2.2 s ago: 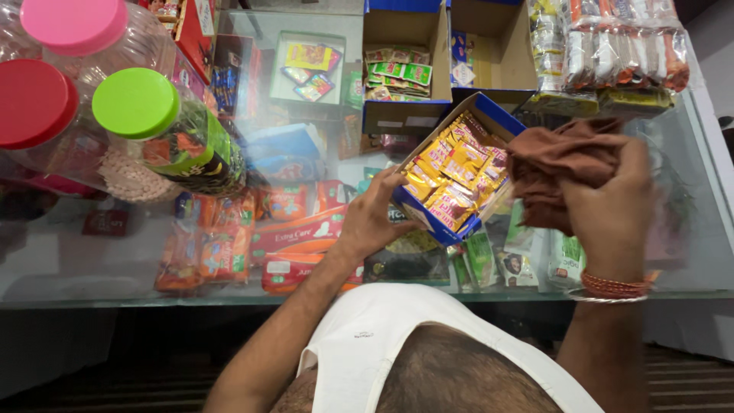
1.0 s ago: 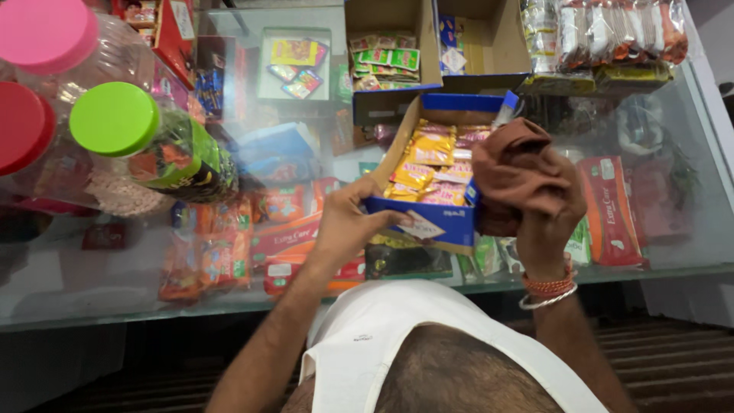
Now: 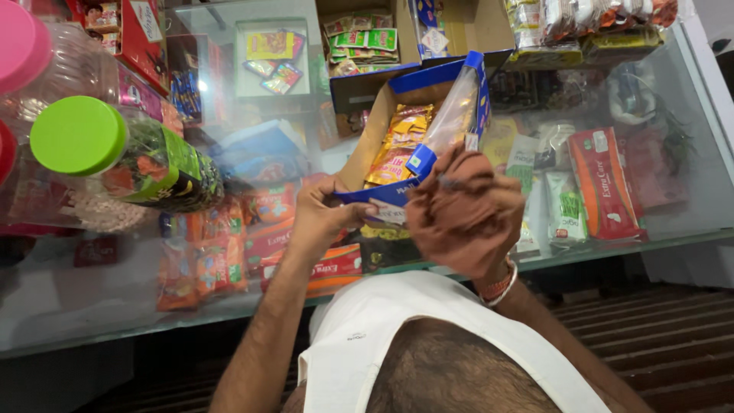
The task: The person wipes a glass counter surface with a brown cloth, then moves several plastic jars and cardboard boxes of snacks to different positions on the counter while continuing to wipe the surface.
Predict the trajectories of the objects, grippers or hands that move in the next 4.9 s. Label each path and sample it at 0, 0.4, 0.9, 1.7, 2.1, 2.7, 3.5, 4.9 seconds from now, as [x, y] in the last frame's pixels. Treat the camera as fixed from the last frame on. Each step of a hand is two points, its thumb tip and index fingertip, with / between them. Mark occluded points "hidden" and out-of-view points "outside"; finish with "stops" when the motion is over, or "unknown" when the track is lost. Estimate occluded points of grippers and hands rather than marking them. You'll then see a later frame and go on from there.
blue cardboard box of yellow sachets: [415, 140] [416, 159] [413, 171] [423, 168] [419, 150] [430, 146] stops
brown cloth: [459, 212] [498, 135] [499, 113] [496, 188] [479, 207] [377, 219] [417, 230] [473, 230]
left hand: [370, 210]/[355, 204] [375, 223]/[369, 204] [373, 227]/[359, 220] [387, 226]/[377, 180] [385, 217]/[377, 193] [381, 221]/[372, 159] [386, 209]/[383, 199] [390, 205]/[377, 202]
right hand: [436, 209]/[474, 176] [494, 140]/[521, 117] [512, 80]/[504, 75] [497, 168]/[494, 171] [484, 195]/[489, 170] [411, 240]/[391, 213] [442, 244]/[433, 225] [515, 208]/[507, 202]

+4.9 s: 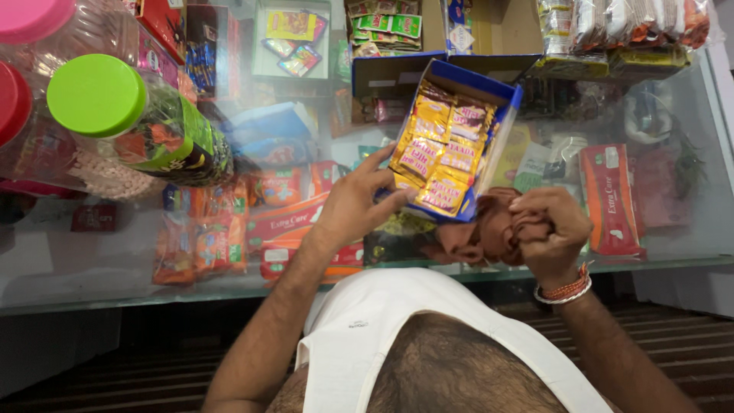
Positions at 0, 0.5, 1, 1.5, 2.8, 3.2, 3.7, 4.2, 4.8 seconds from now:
blue cardboard box of yellow sachets: [451, 141] [448, 179] [420, 202] [420, 206] [418, 207] [419, 209] [410, 207] [412, 206] [410, 216]
brown cloth: [487, 229] [582, 173] [517, 174] [492, 142] [474, 129] [418, 134] [384, 154] [421, 141] [412, 162]
left hand: [410, 197]/[395, 193] [390, 187]/[393, 182] [343, 183]/[363, 184] [392, 179]/[392, 164] [399, 181]/[389, 170] [379, 160]/[381, 151] [359, 162]/[363, 105] stops
right hand: [532, 211]/[525, 205] [646, 178]/[641, 162] [525, 165]/[515, 155] [509, 145]/[504, 126] [494, 134]/[482, 124] [431, 125]/[415, 114] [353, 145]/[348, 145] [406, 133]/[425, 143] [384, 148]/[384, 155]

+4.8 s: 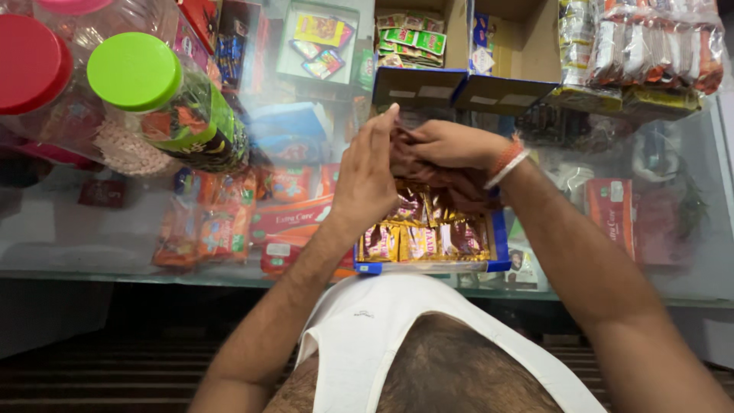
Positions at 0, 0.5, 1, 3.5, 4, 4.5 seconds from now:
blue cardboard box of yellow sachets: [430, 223] [434, 222] [428, 219] [219, 16] outside outside
brown cloth: [434, 169] [426, 160] [496, 168] [441, 209] [443, 207] [444, 204]
left hand: [384, 169]/[393, 105] [383, 168]/[385, 110] [388, 165]/[388, 163] outside outside outside
right hand: [407, 153]/[406, 160] [399, 156]/[407, 166] [489, 165]/[490, 173] [439, 204]/[440, 209] [440, 204]/[442, 208] [440, 201]/[443, 203]

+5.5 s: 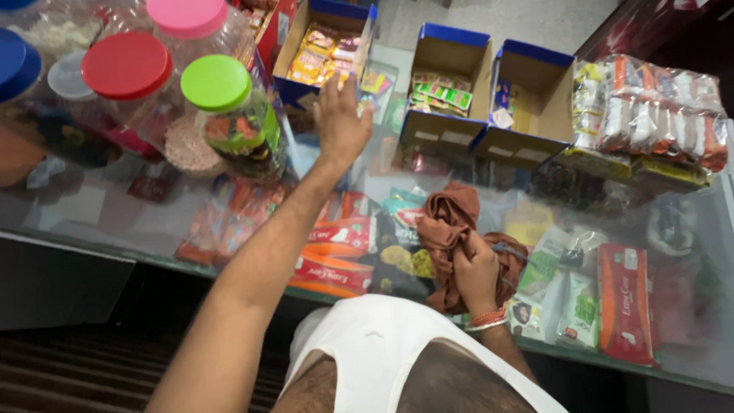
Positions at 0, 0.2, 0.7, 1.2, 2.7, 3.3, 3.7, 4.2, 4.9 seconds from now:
blue cardboard box of yellow sachets: [326, 55] [326, 53] [313, 52] [308, 51] [305, 75] stops
brown cloth: [459, 243] [459, 242] [459, 244] [465, 248] [470, 233] [480, 206] [483, 197] [467, 229] [479, 193]
blue cardboard box of green sachets: [446, 89] [446, 89] [446, 89] [446, 89] [408, 147] [407, 160] stops
left hand: [369, 109]/[353, 79] [355, 103]/[355, 90] [337, 93]/[341, 81] [344, 100]/[346, 79] [427, 222]/[424, 202] [439, 231]/[432, 227] [441, 229]/[437, 222] stops
right hand: [456, 239]/[460, 243] [457, 240]/[459, 241] [458, 242]/[461, 243] [462, 243]/[464, 244] [486, 218]/[482, 208] [479, 197]/[488, 178] [478, 199]/[472, 186] [475, 210]/[465, 195] [485, 191]/[470, 183]

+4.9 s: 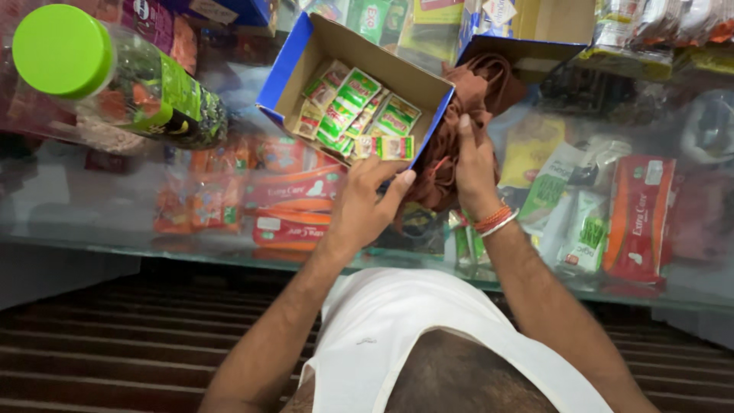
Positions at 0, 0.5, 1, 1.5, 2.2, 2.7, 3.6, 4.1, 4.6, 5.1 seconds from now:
brown cloth: [461, 124] [461, 122] [462, 123] [460, 126] [454, 162] [448, 165] [464, 175] [468, 178] [450, 116] [457, 183]
blue cardboard box of green sachets: [356, 98] [365, 93] [373, 95] [372, 95] [372, 98] [375, 100] [369, 125] [385, 122] [403, 129] [394, 125]
left hand: [409, 177]/[406, 168] [411, 172]/[409, 163] [415, 168]/[409, 164] [414, 164]/[410, 162] [409, 168]/[406, 167] [413, 166]/[407, 166] [421, 203]/[405, 174] [458, 155]/[419, 114] [477, 188]/[444, 125] [467, 171]/[432, 121]
right hand: [467, 120]/[451, 111] [448, 132]/[452, 122] [442, 132]/[447, 122] [442, 137]/[446, 123] [438, 159]/[457, 129] [433, 161]/[450, 138] [446, 175]/[449, 144] [461, 175]/[455, 135] [454, 94]/[445, 80] [441, 169]/[435, 144]

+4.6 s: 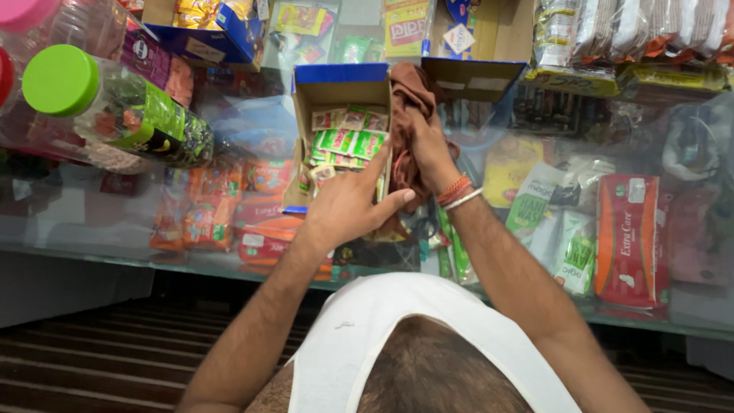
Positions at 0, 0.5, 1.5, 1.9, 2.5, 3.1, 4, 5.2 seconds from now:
brown cloth: [411, 132] [408, 194] [416, 149] [409, 189] [412, 191] [430, 183] [413, 183] [413, 182]
blue cardboard box of green sachets: [339, 140] [332, 136] [340, 135] [343, 129] [327, 165] [320, 151] [310, 165] [300, 162]
left hand: [408, 196]/[382, 137] [396, 179]/[372, 133] [379, 199]/[382, 140] [369, 203]/[386, 149] [382, 190]/[371, 163] [379, 187]/[371, 167] [387, 188]/[384, 173] [377, 183]/[376, 166]
right hand: [411, 111]/[407, 99] [390, 180]/[386, 157] [402, 147]/[408, 112] [400, 173]/[401, 156] [404, 176]/[395, 156] [426, 165]/[423, 156] [410, 169]/[387, 147] [402, 158]/[388, 155]

